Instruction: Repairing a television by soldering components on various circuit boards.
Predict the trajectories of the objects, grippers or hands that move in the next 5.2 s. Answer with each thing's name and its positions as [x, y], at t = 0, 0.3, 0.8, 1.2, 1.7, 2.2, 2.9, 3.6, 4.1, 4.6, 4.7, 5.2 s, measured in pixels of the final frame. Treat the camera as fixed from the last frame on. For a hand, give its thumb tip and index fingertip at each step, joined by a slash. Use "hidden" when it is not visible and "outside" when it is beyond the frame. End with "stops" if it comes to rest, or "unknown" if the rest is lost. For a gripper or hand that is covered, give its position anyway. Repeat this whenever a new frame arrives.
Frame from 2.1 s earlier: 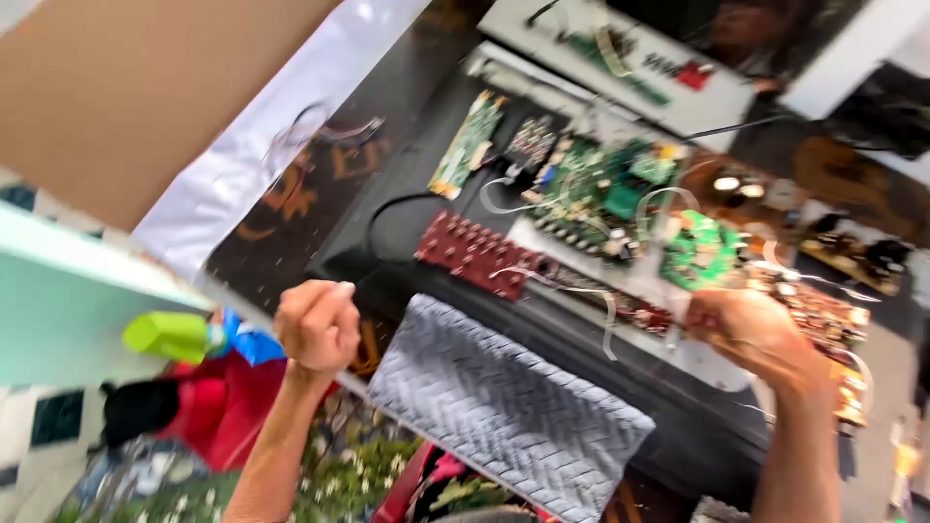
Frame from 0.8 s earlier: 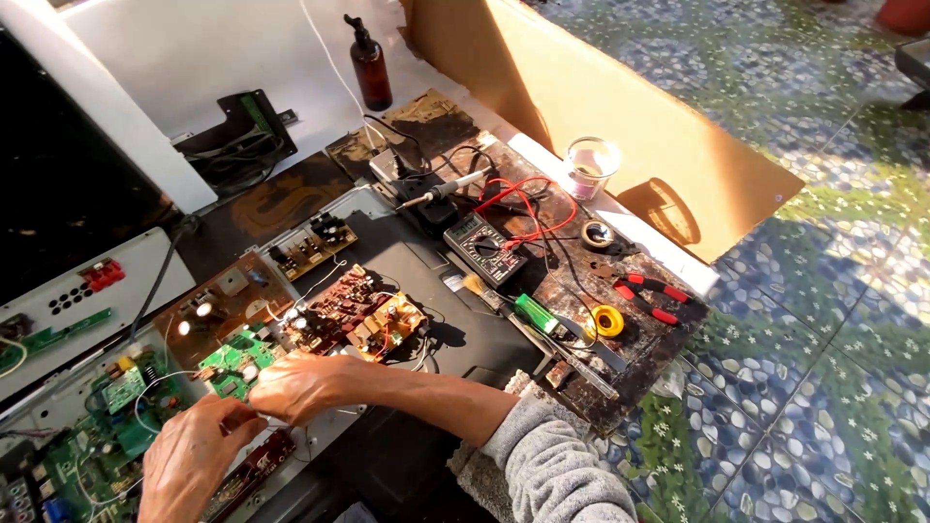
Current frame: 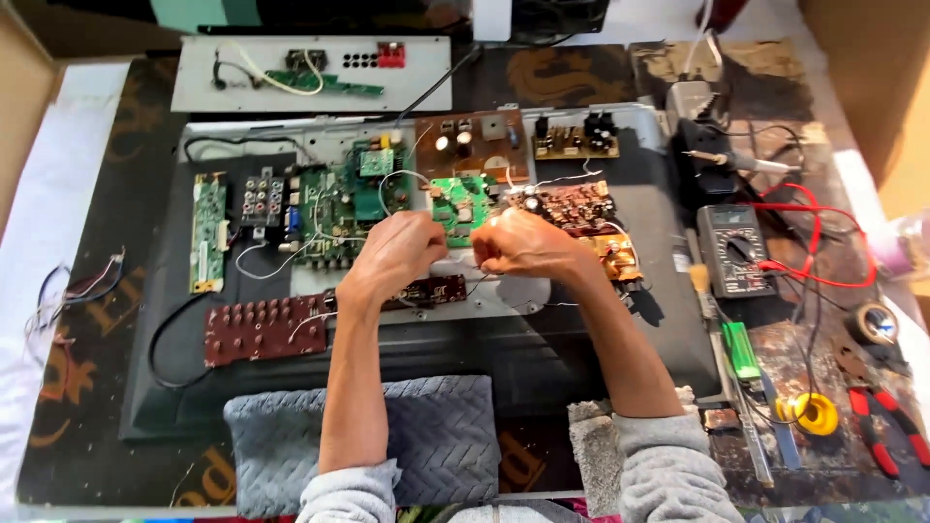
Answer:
thin dark wire: [477, 282] [468, 275] [445, 263] [446, 263] [444, 258] [438, 244] [444, 247] [445, 259] [449, 267] stops
left hand: [441, 244]/[423, 263] [456, 246]/[438, 270] [420, 222]/[422, 239] [414, 224]/[419, 230] [414, 221]/[416, 224] [413, 218]/[413, 217] [423, 227]/[424, 223] [424, 217]/[427, 221] [463, 226]/[464, 226] [647, 470]/[647, 405] [655, 477]/[665, 430] [653, 492]/[707, 460]
right hand: [482, 267]/[484, 267] [473, 268]/[479, 265] [471, 233]/[468, 228] [465, 224]/[460, 219] [454, 231]/[447, 226] [450, 224]/[452, 229] [451, 216]/[447, 221] [458, 221]/[464, 228] [457, 200]/[463, 198] unknown

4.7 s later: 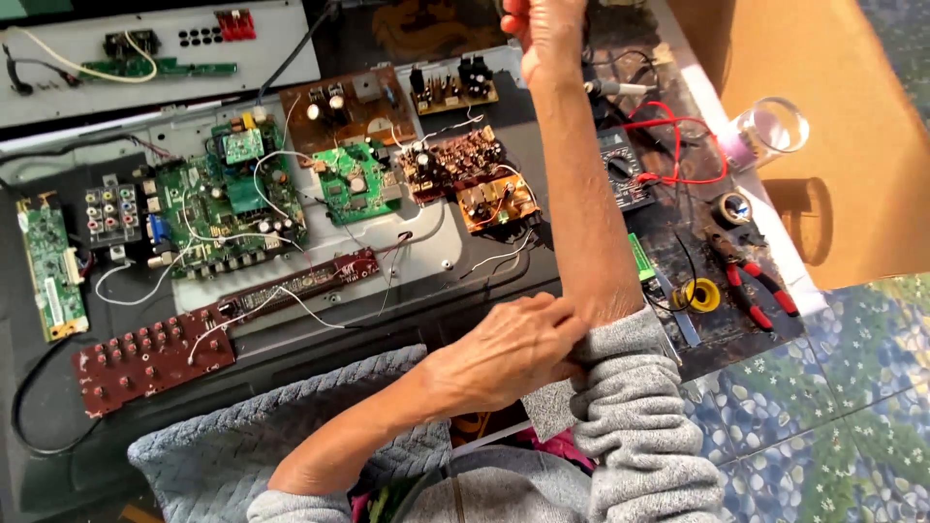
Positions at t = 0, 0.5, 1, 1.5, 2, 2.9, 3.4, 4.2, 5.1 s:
soldering iron: [618, 89] [618, 89] [602, 92] [595, 62] [570, 67] [540, 73] [544, 75] [568, 61] [548, 69]
blue-grey quilted cloth: [283, 429] [283, 429] [283, 429] [283, 429] [283, 429] [283, 429] [306, 446] [299, 422] [299, 422]
left hand: [582, 380]/[582, 337] [581, 393]/[619, 351] [441, 264]/[448, 235] [300, 201]/[310, 193] [147, 161]/[164, 154] [201, 183]/[220, 181] [379, 394]/[417, 379] [466, 285]/[450, 285] [539, 401]/[506, 393]
right hand: outside [624, 60]/[620, 65] [607, 79]/[609, 85] [605, 46]/[627, 53] [560, 58]/[581, 60] [544, 61]/[568, 61] [548, 62]/[578, 53] [574, 53]/[586, 57] [553, 54]/[557, 55]

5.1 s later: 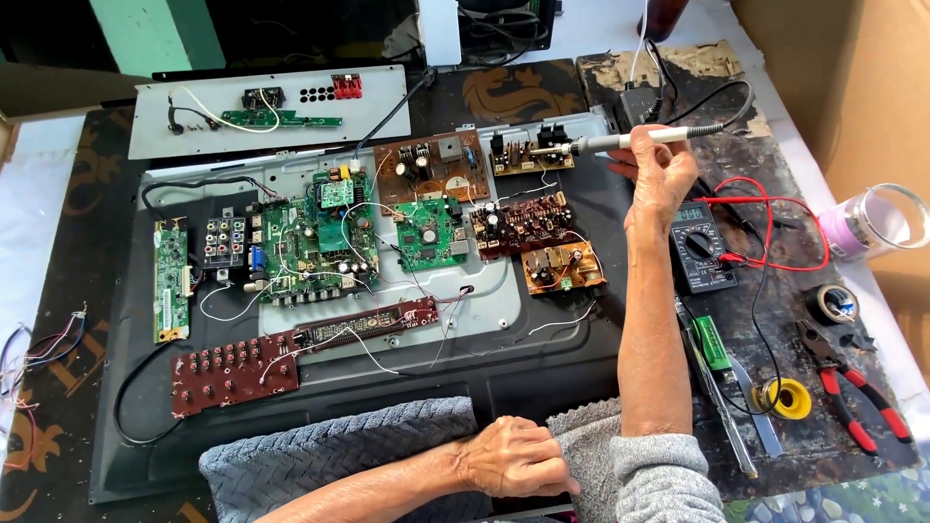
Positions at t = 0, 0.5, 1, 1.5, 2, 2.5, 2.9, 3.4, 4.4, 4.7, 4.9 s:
left hand: [582, 487]/[548, 469] [572, 446]/[564, 436] [541, 399]/[564, 390] [518, 420]/[527, 405] [498, 396]/[502, 379] [493, 391]/[497, 380] stops
right hand: [639, 126]/[644, 127] [639, 127]/[651, 128] [641, 125]/[653, 127] [639, 126]/[650, 127] [642, 126]/[654, 131] [638, 128]/[647, 132] [642, 128]/[654, 133] [656, 129]/[664, 135] [651, 129]/[660, 135] stops

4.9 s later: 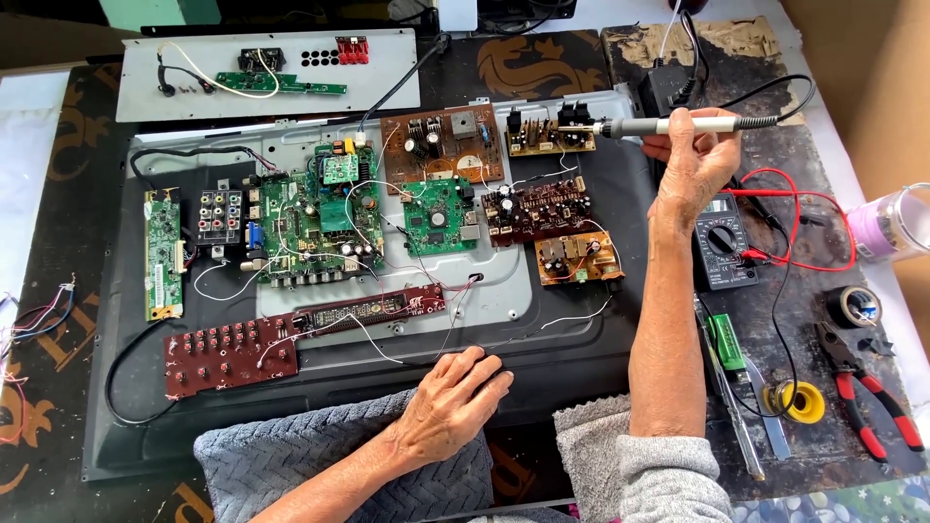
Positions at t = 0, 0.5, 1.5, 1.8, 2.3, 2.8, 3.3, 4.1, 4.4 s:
soldering iron: [666, 126] [668, 122] [657, 146] [651, 145] [649, 145] [654, 146] [660, 140] [692, 147] [695, 146]
right hand: [682, 111]/[691, 119] [705, 108]/[700, 111] [692, 109]/[681, 122] [684, 111]/[673, 121] [678, 110]/[669, 120] [686, 109]/[676, 118] [694, 108]/[682, 119] [742, 115]/[726, 122] [741, 116]/[725, 126]

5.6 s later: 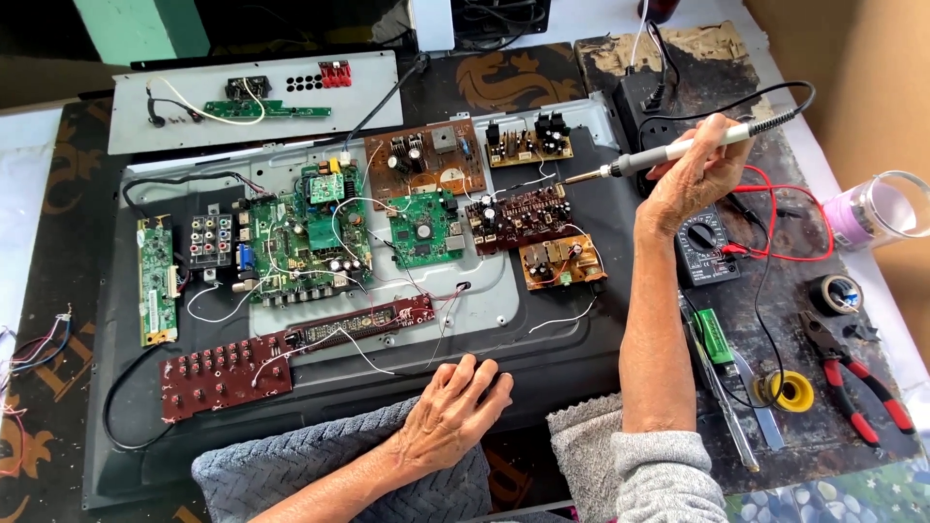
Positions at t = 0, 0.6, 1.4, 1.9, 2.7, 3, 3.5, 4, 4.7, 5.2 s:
soldering iron: [674, 151] [669, 149] [656, 148] stops
right hand: [721, 120]/[704, 129] [715, 118]/[702, 123] [701, 114]/[687, 123] stops

